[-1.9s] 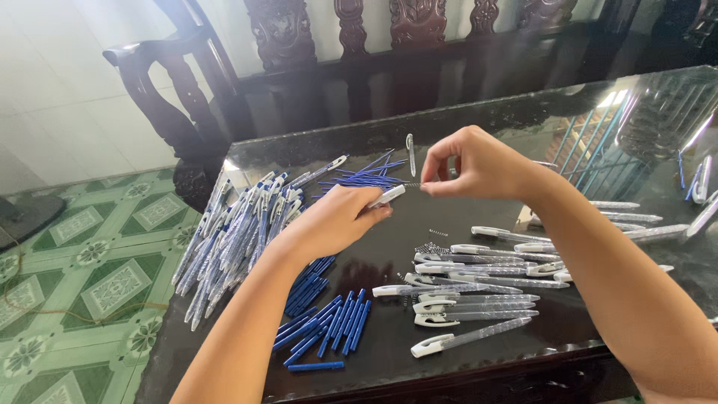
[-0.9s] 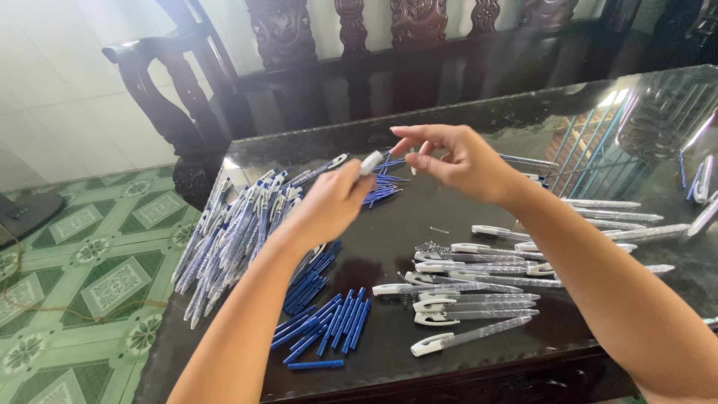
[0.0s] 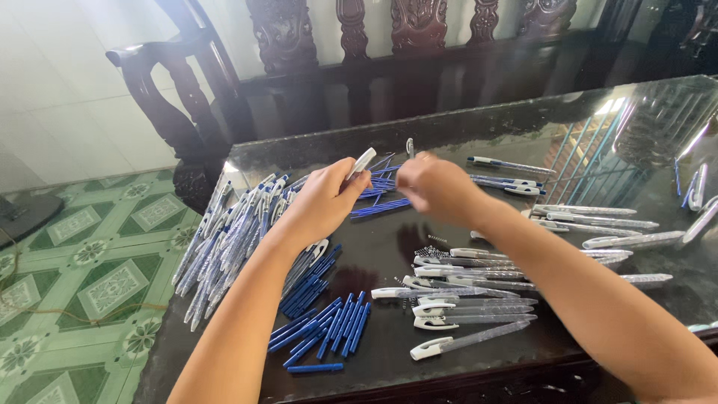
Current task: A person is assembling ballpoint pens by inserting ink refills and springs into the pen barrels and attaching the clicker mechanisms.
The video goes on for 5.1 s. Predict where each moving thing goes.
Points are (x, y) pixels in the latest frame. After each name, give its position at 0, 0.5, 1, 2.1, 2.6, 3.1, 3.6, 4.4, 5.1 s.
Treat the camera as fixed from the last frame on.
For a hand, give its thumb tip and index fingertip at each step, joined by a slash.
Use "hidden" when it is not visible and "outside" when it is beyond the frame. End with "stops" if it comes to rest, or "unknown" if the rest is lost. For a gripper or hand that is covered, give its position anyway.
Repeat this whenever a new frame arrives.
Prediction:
clear pen barrel with white clip: (360, 165) (385, 175) (380, 175) hidden (330, 167) (349, 177) (352, 174) (369, 178) (374, 178)
thin blue ink refill: hidden (435, 105) (425, 124) (318, 104) (372, 139) (392, 155) (386, 152) hidden hidden
blue plastic clicker tube: hidden hidden hidden hidden (406, 162) (437, 117) (418, 132) (389, 162) hidden
left hand: (363, 174)/(354, 196) (390, 189)/(383, 208) (387, 195)/(402, 182) (311, 123)/(320, 151) (352, 158)/(358, 173) (371, 167)/(373, 184) (371, 163)/(376, 181) (385, 187)/(380, 158) (386, 193)/(382, 138)
right hand: (407, 193)/(406, 188) (417, 130)/(408, 127) (398, 154)/(390, 154) (313, 291)/(310, 284) (409, 173)/(400, 165) (436, 123)/(430, 118) (419, 131)/(409, 134) (389, 168)/(390, 160) (394, 172)/(396, 174)

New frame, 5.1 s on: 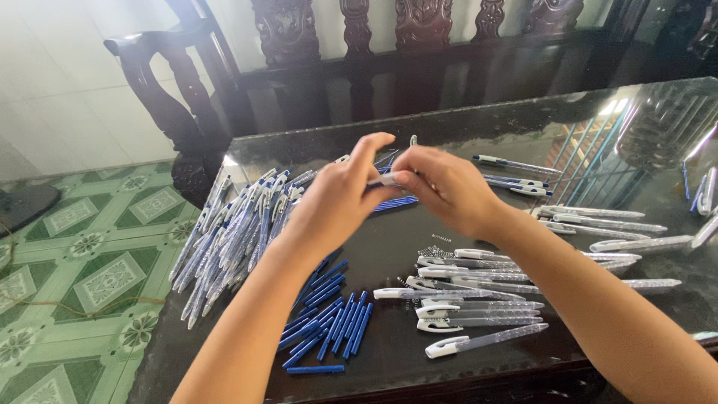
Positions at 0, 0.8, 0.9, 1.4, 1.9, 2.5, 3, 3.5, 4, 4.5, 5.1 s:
clear pen barrel with white clip: (381, 181) (499, 176) stops
clear pen barrel with white clip: (591, 211) (591, 211) (591, 211) (506, 134) (388, 168) (393, 195) (393, 184) (382, 160) (385, 170) (396, 175) (350, 183)
thin blue ink refill: hidden hidden hidden hidden hidden hidden hidden (382, 208) (405, 139) (446, 120) (385, 128)
small metal spring: hidden hidden hidden hidden (436, 238) (421, 173) (412, 164) hidden hidden hidden hidden
left hand: (393, 196)/(390, 139) (387, 203)/(373, 190) (387, 203)/(369, 197) (399, 201)/(385, 180) (376, 194)/(378, 188) (377, 212)/(377, 210) (377, 208)/(382, 201) (370, 187)/(376, 176) (368, 195)/(374, 185) (373, 203)/(384, 192) (370, 142)/(386, 171)
right hand: (401, 174)/(403, 176) (547, 200)/(543, 193) (566, 218)/(552, 205) (502, 146)/(523, 154) (440, 252)/(441, 229) (432, 174)/(421, 176) (417, 169)/(412, 144) (401, 214)/(388, 207) (416, 168)/(410, 164) (428, 134)/(425, 137) (387, 189)/(381, 127)

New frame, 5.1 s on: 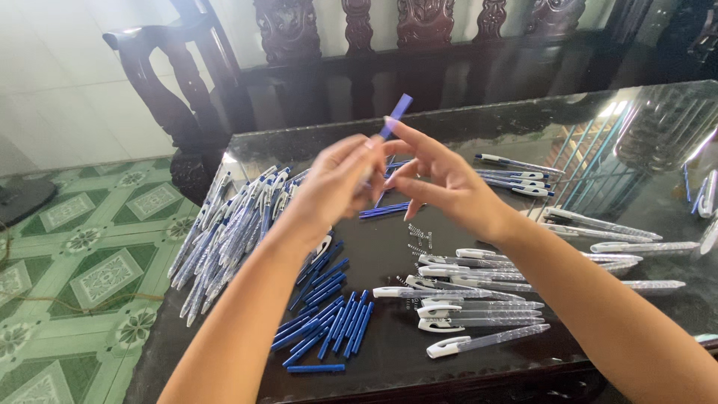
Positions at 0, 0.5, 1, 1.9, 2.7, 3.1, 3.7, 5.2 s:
clear pen barrel with white clip: (365, 174) hidden hidden (356, 172) (360, 172) (378, 181) (396, 195) (379, 172)
thin blue ink refill: (390, 123) (357, 114) (354, 120) (399, 150) (397, 153) hidden hidden hidden
blue plastic clicker tube: hidden hidden hidden (443, 127) (429, 137) (414, 164) hidden hidden
left hand: (375, 138)/(390, 167) (349, 132)/(358, 130) (347, 135)/(354, 145) (381, 164)/(390, 161) (383, 167)/(390, 167) (393, 184)/(396, 177) (397, 204)/(414, 161) (512, 352)/(540, 312)
right hand: (391, 185)/(386, 123) (349, 264)/(356, 264) (382, 219)/(365, 222) (433, 137)/(420, 134) (463, 107)/(401, 132) (435, 160)/(427, 153) (419, 190)/(435, 203) (442, 144)/(439, 184)

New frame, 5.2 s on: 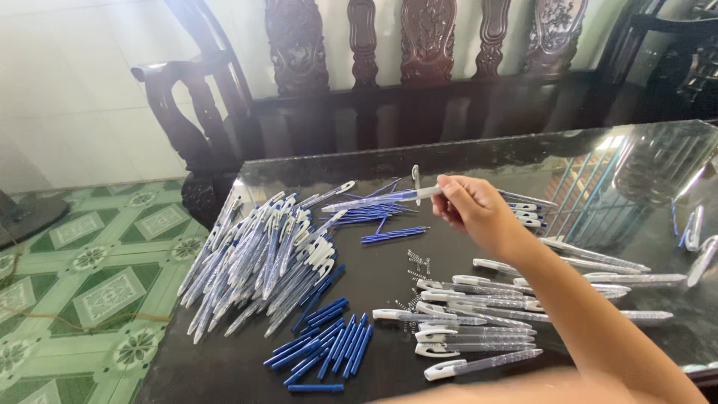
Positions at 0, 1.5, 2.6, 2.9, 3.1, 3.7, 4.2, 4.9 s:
clear pen barrel with white clip: (384, 200) (442, 172) (490, 187) (509, 193) stops
clear pen barrel with white clip: (595, 256) (595, 256) (471, 192) (402, 217) (390, 213) (392, 229) (394, 225) (372, 199)
small metal spring: hidden hidden hidden hidden (421, 253) (427, 215) (419, 216) hidden
left hand: (509, 376)/(534, 335) (372, 211)/(362, 171) (385, 236)/(383, 207) (397, 237)/(395, 244) (388, 229)/(380, 250) (385, 236)/(379, 254) (388, 236)/(385, 248) (371, 214)/(383, 216)
right hand: (442, 176)/(439, 211) (506, 167)/(492, 174) (473, 197)/(473, 186) (407, 235)/(405, 208) (422, 260)/(422, 241) (431, 223)/(431, 220) (427, 219)/(427, 217) (410, 236)/(405, 234)

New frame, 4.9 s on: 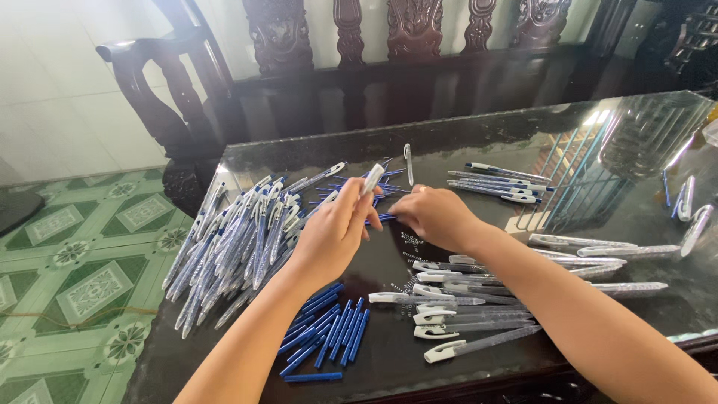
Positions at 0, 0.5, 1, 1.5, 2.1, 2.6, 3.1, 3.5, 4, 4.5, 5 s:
clear pen barrel with white clip: (369, 182) (383, 196) (388, 199) (370, 216) (361, 211) (354, 207) (357, 214) (357, 216) (365, 221) (380, 222) (387, 224)
thin blue ink refill: (387, 217) (443, 134) (448, 145) (410, 190) (348, 148) (392, 186) (399, 191) (398, 192) hidden hidden hidden
blue plastic clicker tube: (358, 334) (358, 334) (358, 334) (358, 334) (367, 335) (450, 150) (436, 161) (432, 166) (399, 202) hidden hidden
left hand: (365, 199)/(377, 200) (378, 211)/(381, 220) (383, 212)/(386, 224) (385, 200)/(389, 223) (338, 169)/(349, 189) (377, 197)/(382, 218) (381, 201)/(387, 222) (381, 203)/(388, 221) (388, 212)/(397, 209) (387, 225)/(402, 201) (389, 235)/(408, 181)
right hand: (405, 220)/(399, 218) (425, 171)/(422, 157) (432, 158)/(434, 152) (383, 225)/(378, 205) (362, 345)/(364, 340) (457, 143)/(448, 129) (443, 151)/(435, 144) (435, 160)/(429, 153) (400, 201)/(402, 190) (395, 207)/(407, 219) (401, 203)/(423, 236)

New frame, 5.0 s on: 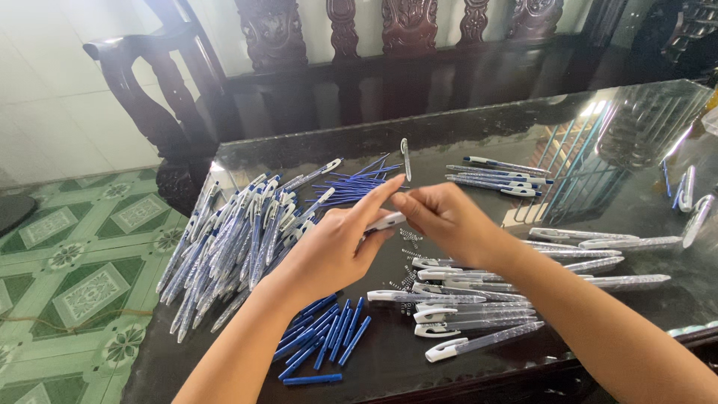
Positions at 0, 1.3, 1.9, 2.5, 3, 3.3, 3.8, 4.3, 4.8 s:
clear pen barrel with white clip: (384, 222) hidden (506, 169) (506, 169) (506, 169) (506, 169) (506, 169) hidden hidden
clear pen barrel with white clip: (583, 235) (471, 167) (368, 194) (373, 213) (377, 217) (379, 216) (377, 218) (378, 214) (375, 197)
small metal spring: hidden hidden (403, 235) (420, 210) (438, 227) (439, 221) (404, 211) (393, 192) hidden
left hand: (385, 233)/(404, 177) (388, 226)/(383, 208) (370, 208)/(374, 210) (368, 220)/(361, 229) (368, 227)/(362, 232) (368, 227)/(362, 233) (366, 226)/(361, 233) (371, 221)/(372, 234) (380, 208)/(372, 238)
right hand: (398, 200)/(420, 233) (481, 186)/(473, 187) (407, 239)/(412, 225) (413, 203)/(413, 213) (443, 238)/(446, 230) (441, 233)/(443, 215) (407, 212)/(411, 208) (404, 192)/(395, 185) (401, 189)/(390, 159)

